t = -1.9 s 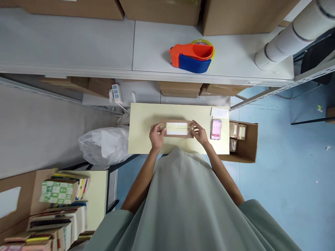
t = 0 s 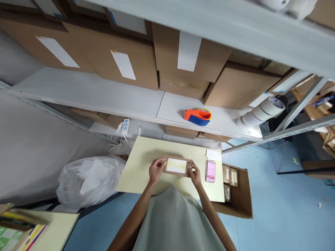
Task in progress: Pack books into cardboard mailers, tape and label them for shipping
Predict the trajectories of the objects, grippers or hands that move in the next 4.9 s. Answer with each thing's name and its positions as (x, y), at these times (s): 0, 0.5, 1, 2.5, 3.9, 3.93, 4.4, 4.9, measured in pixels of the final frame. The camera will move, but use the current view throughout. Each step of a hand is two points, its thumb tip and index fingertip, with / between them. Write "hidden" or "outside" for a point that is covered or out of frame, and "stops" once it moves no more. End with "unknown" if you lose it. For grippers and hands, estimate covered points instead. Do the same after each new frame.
orange and blue tape dispenser: (198, 116) (198, 116) (197, 115) (168, 157) (178, 163) (178, 163) (176, 159) (173, 161)
left hand: (165, 161)/(163, 159) (171, 135)/(174, 132) (163, 139)/(166, 132) (125, 170)/(129, 167) (154, 161)/(157, 161) (155, 160)/(157, 161) (164, 161)/(163, 160) (166, 166)/(165, 153)
right hand: (189, 166)/(187, 165) (196, 123)/(200, 115) (188, 121)/(195, 113) (156, 167)/(156, 162) (161, 166)/(177, 168) (161, 166)/(177, 168) (160, 161)/(175, 164) (157, 163)/(172, 166)

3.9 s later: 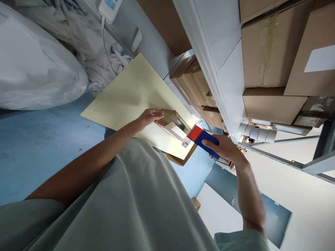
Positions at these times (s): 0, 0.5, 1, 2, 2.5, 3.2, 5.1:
small brown cardboard mailer box: (173, 124) (173, 125) (175, 127) (174, 128) (175, 130) (177, 131) (162, 123)
orange and blue tape dispenser: (204, 142) (200, 134) (198, 135) (195, 143) (185, 139) (195, 152) hidden
left hand: (168, 117)/(163, 115) (166, 118)/(165, 116) (174, 128)/(176, 112) (164, 125)/(171, 119) (173, 127)/(174, 116) (180, 126)/(174, 112) (146, 128)/(146, 115)
right hand: (200, 141)/(208, 148) (195, 133)/(204, 142) (192, 134)/(202, 143) (193, 142)/(199, 148) (186, 139)/(187, 141) (196, 152)/(196, 157) unknown

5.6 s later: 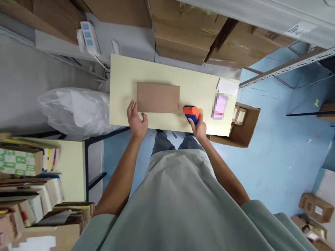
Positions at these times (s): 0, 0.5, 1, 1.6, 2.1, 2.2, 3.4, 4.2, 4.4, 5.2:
small brown cardboard mailer box: (158, 98) (159, 97) (157, 95) (157, 95) (157, 95) (157, 94) (159, 111) (155, 112) (153, 109) (155, 105)
orange and blue tape dispenser: (192, 114) (202, 116) (193, 116) (191, 116) (191, 111) (191, 111) (195, 106) (190, 109) (180, 122) (191, 101)
left hand: (146, 113)/(139, 101) (176, 98)/(172, 87) (177, 93)/(174, 83) (178, 95)/(177, 86) (178, 94)/(176, 88) (179, 94)/(176, 87) (175, 110)/(178, 106) (153, 96)/(143, 91) (166, 94)/(160, 87) (174, 101)/(175, 96)
right hand: (190, 117)/(196, 115) (197, 124)/(201, 117) (189, 124)/(193, 116) (187, 122)/(191, 115) (188, 118)/(191, 111) (188, 118)/(192, 111) (197, 109)/(195, 106) (194, 114)/(189, 110) (183, 126)/(178, 124) (191, 107)/(189, 104)

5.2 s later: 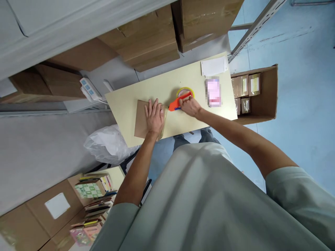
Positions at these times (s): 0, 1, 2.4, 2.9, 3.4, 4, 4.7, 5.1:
small brown cardboard mailer box: (150, 119) (153, 123) (153, 117) (151, 119) (145, 127) (137, 150) (158, 119) (167, 115)
orange and blue tape dispenser: (181, 100) (185, 116) (187, 98) (182, 102) (181, 88) outside outside outside
left hand: (162, 110)/(163, 103) (162, 113)/(159, 105) (171, 118)/(171, 109) (170, 118)/(170, 108) (171, 110)/(167, 97) unknown
right hand: (183, 106)/(181, 103) (188, 118)/(184, 116) (188, 103)/(189, 99) (184, 105)/(181, 103) (174, 96)/(183, 87) outside (177, 109)/(177, 114) (192, 109)/(187, 107)

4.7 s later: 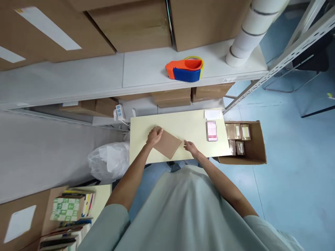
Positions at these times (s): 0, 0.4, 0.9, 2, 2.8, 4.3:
small brown cardboard mailer box: (167, 143) (176, 140) (184, 140) (183, 141) (182, 132) (184, 132)
left hand: (162, 129)/(157, 128) (161, 130)/(160, 130) (167, 138)/(169, 144) (170, 139)/(171, 143) (169, 143)/(171, 140) (205, 119)/(202, 112)
right hand: (184, 137)/(182, 142) (195, 139)/(191, 138) (205, 135)/(201, 134) (195, 138)/(197, 138) (199, 140)/(196, 138) (216, 117)/(215, 118)

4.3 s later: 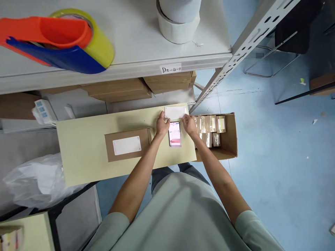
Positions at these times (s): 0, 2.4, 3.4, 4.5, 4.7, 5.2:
white shipping label sheet: (176, 112) (158, 113) (128, 140) outside outside outside
left hand: (169, 119)/(165, 110) (148, 107)/(149, 112) (110, 133)/(114, 141) outside/(74, 226) outside outside
right hand: (182, 117)/(182, 116) (167, 107)/(169, 113) (156, 110)/(157, 122) outside outside outside

